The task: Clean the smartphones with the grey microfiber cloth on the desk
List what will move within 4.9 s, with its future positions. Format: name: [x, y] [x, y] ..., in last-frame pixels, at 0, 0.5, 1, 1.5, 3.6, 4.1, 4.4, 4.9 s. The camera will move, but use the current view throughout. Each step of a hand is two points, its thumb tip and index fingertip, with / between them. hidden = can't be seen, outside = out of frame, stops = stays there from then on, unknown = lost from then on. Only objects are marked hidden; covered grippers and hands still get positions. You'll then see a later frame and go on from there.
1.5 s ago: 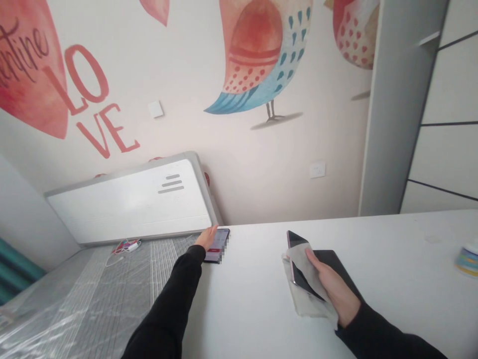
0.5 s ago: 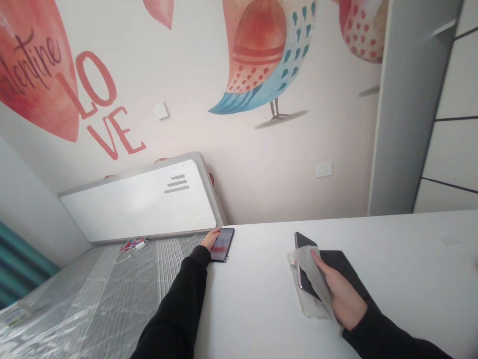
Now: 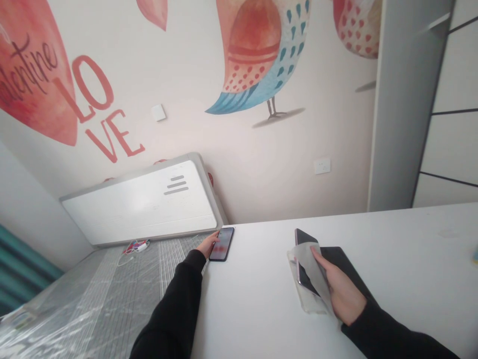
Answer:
left hand: [223, 232]/[225, 232] [223, 235]/[226, 236] [220, 235]/[224, 236] [216, 240]/[220, 238] [219, 234]/[221, 233] [216, 239]/[220, 237] stops
right hand: [304, 251]/[292, 254] [304, 253]/[294, 256] [304, 254]/[293, 256] [304, 255]/[293, 257] [302, 256]/[293, 257] [303, 260]/[294, 260] stops

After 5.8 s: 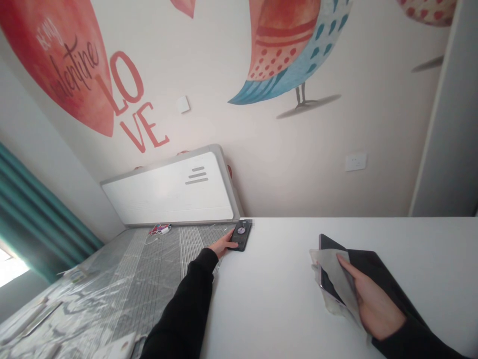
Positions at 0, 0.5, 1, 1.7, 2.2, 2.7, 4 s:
lilac smartphone: [333, 269] [331, 268] [333, 265] [323, 263] [310, 279] [346, 281] [351, 283]
grey microfiber cloth: [338, 278] [337, 278] [339, 277] [334, 272] [317, 278] [364, 267] [389, 263]
left hand: [237, 234]/[240, 231] [235, 226]/[237, 226] [233, 214]/[233, 212] [332, 264]/[316, 236] [296, 254]/[315, 234] [366, 298]/[356, 249] [351, 284]/[348, 247]
right hand: [326, 259]/[317, 257] [327, 258]/[317, 258] [327, 255]/[315, 256] [327, 244]/[313, 237] [317, 265]/[314, 233] [350, 249]/[333, 237] [365, 236]/[334, 233]

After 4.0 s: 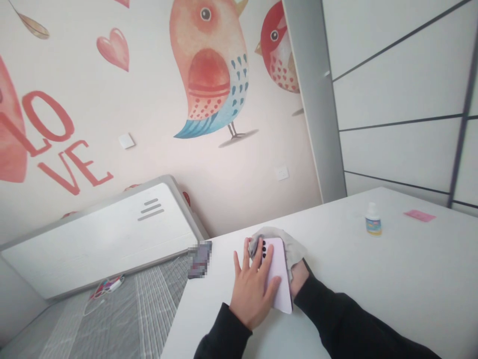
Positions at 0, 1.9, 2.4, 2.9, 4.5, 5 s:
lilac smartphone: [274, 273] [269, 270] [267, 269] [275, 267] hidden [254, 263]
grey microfiber cloth: [290, 249] hidden [272, 258] [278, 251] hidden [273, 279]
left hand: [276, 274]/[272, 245] [266, 268]/[261, 247] [263, 261]/[259, 243] [276, 276]/[280, 250] unknown

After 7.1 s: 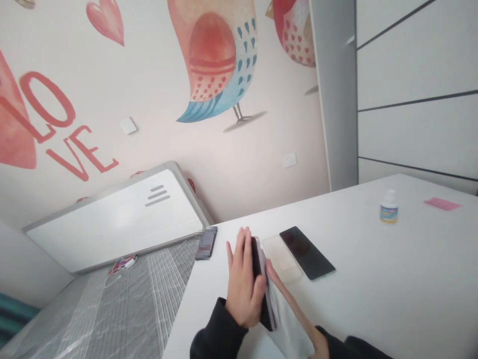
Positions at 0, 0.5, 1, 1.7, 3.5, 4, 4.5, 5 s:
lilac smartphone: [261, 282] [280, 325] [260, 296] [255, 292] [261, 275] [256, 263] [254, 311] [253, 309]
grey microfiber cloth: [288, 324] [263, 264] [267, 261] [272, 257] [277, 290] [253, 310] [261, 290] [262, 271]
right hand: [266, 269]/[258, 255] [263, 261]/[258, 235] unknown

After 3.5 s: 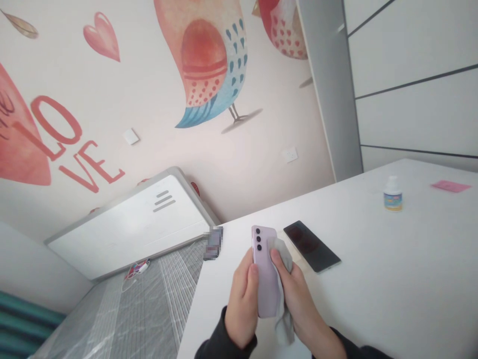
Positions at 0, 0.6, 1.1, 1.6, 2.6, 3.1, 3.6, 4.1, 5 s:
lilac smartphone: [265, 271] [259, 260] [259, 306] [259, 304] [253, 252] [258, 257] [258, 258] [265, 251] [260, 240]
grey microfiber cloth: [282, 284] [259, 305] [265, 285] [265, 267] [360, 215] stops
clear phone case: [297, 259] [297, 259] [297, 259] [297, 259] [297, 259] [264, 249] [259, 258] [262, 252] [251, 243]
left hand: [255, 262]/[258, 238] [263, 253]/[256, 231] unknown
right hand: [269, 246]/[262, 257] [260, 269]/[254, 252] [238, 281]/[234, 238] [237, 280]/[220, 258] [275, 237]/[274, 229] [264, 226]/[266, 224] [258, 233]/[256, 230] [266, 227]/[264, 223] [259, 235]/[257, 236]

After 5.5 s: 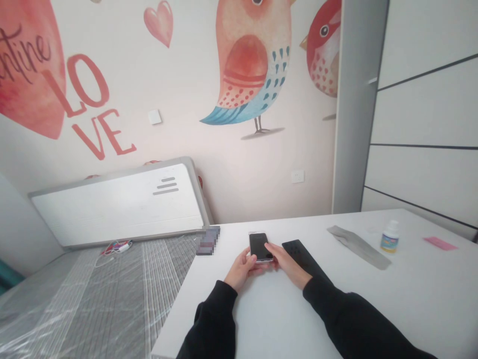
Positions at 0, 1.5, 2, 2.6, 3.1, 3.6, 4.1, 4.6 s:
left hand: [258, 254]/[261, 247] [257, 253]/[263, 264] [256, 250]/[263, 259] [261, 254]/[264, 255] [260, 252]/[264, 255] [256, 251]/[253, 246] [255, 250]/[250, 245] [257, 251]/[256, 248]

